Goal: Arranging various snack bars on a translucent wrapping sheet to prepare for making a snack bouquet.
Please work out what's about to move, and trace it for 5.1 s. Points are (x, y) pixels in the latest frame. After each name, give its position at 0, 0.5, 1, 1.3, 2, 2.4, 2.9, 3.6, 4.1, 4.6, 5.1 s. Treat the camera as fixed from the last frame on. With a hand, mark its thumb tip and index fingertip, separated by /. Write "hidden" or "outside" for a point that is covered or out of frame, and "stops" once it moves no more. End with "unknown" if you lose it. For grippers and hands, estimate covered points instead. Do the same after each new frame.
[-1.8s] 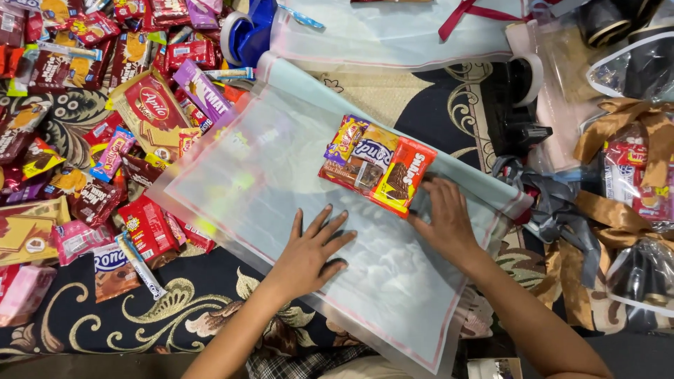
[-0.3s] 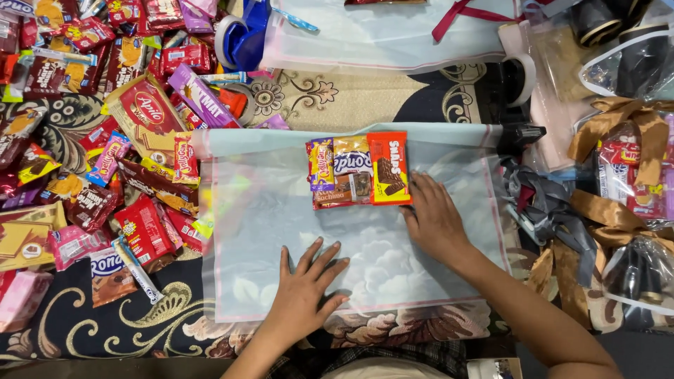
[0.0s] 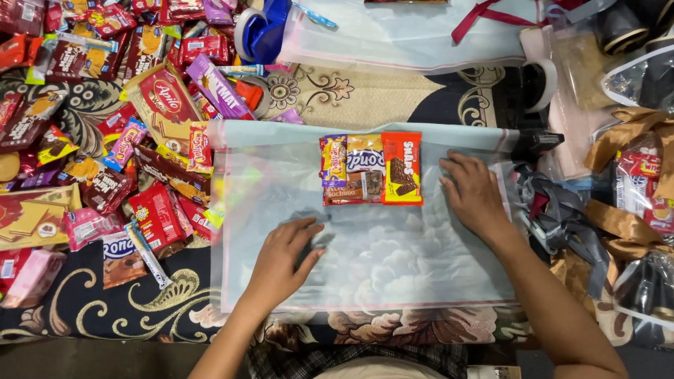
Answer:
bundle of snack packets: (371, 168) (367, 163) (362, 159) (361, 156) stops
left hand: (322, 253)/(324, 228) (336, 202)/(312, 160) (330, 195)/(309, 158) (329, 192)/(306, 157) (331, 191)/(308, 156) (331, 189)/(304, 154) (331, 189)/(305, 155) (331, 192)/(307, 155) (329, 192)/(305, 155) (330, 191)/(306, 156) (320, 204)/(303, 164)
right hand: (442, 180)/(442, 163) (419, 175)/(413, 163) (417, 174)/(413, 144) (415, 171)/(412, 139) (412, 168)/(411, 136) (410, 166)/(408, 137) (412, 171)/(413, 142) (400, 187)/(410, 144) (400, 185)/(411, 142) (398, 193)/(413, 140) (465, 148)/(446, 134)

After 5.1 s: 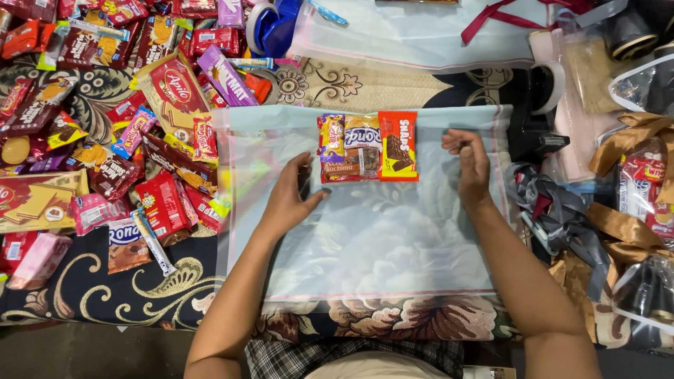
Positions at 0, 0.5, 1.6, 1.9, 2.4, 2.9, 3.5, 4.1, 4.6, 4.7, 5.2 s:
translucent light blue wrapping sheet: (365, 204) (365, 206) (366, 189) (365, 184) (365, 180) (364, 179) (366, 179) (365, 173) (365, 164) stops
left hand: (325, 197)/(309, 156) (315, 316)/(322, 266) (214, 223)/(211, 222) (217, 219)/(212, 216) (224, 211)/(217, 212) (322, 257)/(322, 213) (297, 247)/(320, 213) (241, 241)/(266, 215) (231, 212)/(225, 207) (233, 206)/(224, 204) (242, 191)/(223, 184)
right hand: (470, 146)/(452, 132) (449, 257)/(446, 231) (528, 288)/(529, 213) (513, 219)/(517, 223) (499, 207)/(511, 217) (497, 204)/(513, 213) (449, 239)/(445, 206) (493, 229)/(482, 207) (510, 190)/(513, 194) (506, 187)/(510, 192) (495, 176)/(507, 182)

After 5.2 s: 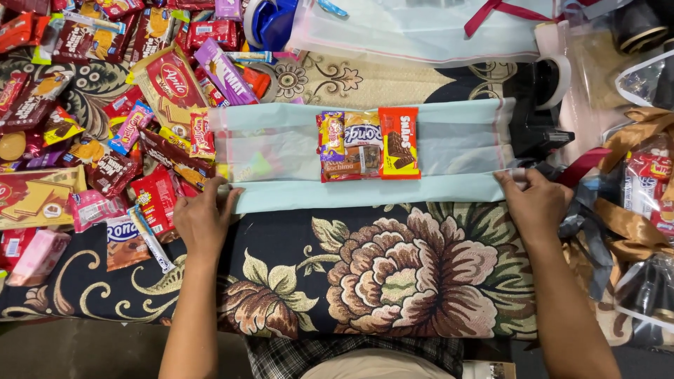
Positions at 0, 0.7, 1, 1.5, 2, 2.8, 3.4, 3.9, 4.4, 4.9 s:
translucent light blue wrapping sheet: (365, 157) (363, 156) (363, 155) (364, 154) (365, 152) (365, 147) stops
left hand: (241, 188)/(222, 181) (332, 213)/(335, 189) (332, 210)/(334, 195) (326, 195)/(326, 190) (335, 191)/(327, 187) (336, 180)/(328, 179) (338, 177)/(338, 169) (332, 171)/(340, 166) (369, 173)/(364, 158) (368, 171)/(363, 160)
right hand: (498, 173)/(510, 179) (490, 170)/(520, 164) (465, 186)/(471, 173) (415, 192)/(418, 185) (420, 180)/(412, 172) (406, 178)/(416, 175) (406, 170)/(411, 170) (406, 166)/(407, 164) (408, 164)/(407, 163) (401, 169)/(404, 166)

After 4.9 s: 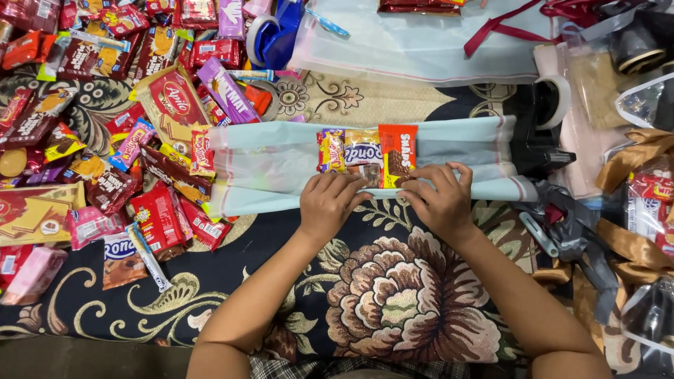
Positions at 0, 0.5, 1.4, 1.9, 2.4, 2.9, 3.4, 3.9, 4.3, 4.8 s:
left hand: (370, 191)/(365, 180) (369, 192)/(364, 180) (370, 198)/(358, 195) (360, 195)/(346, 190) (350, 198)/(331, 191) (340, 201)/(323, 195) (339, 196)/(322, 194) (353, 202)/(348, 178) (376, 195)/(362, 187) (367, 191)/(354, 188)
right hand: (403, 188)/(407, 186) (403, 187)/(407, 185) (401, 196)/(412, 193) (401, 196)/(413, 196) (402, 195)/(414, 196) (402, 194)/(414, 195) (402, 191)/(417, 194) (403, 189)/(417, 191) stops

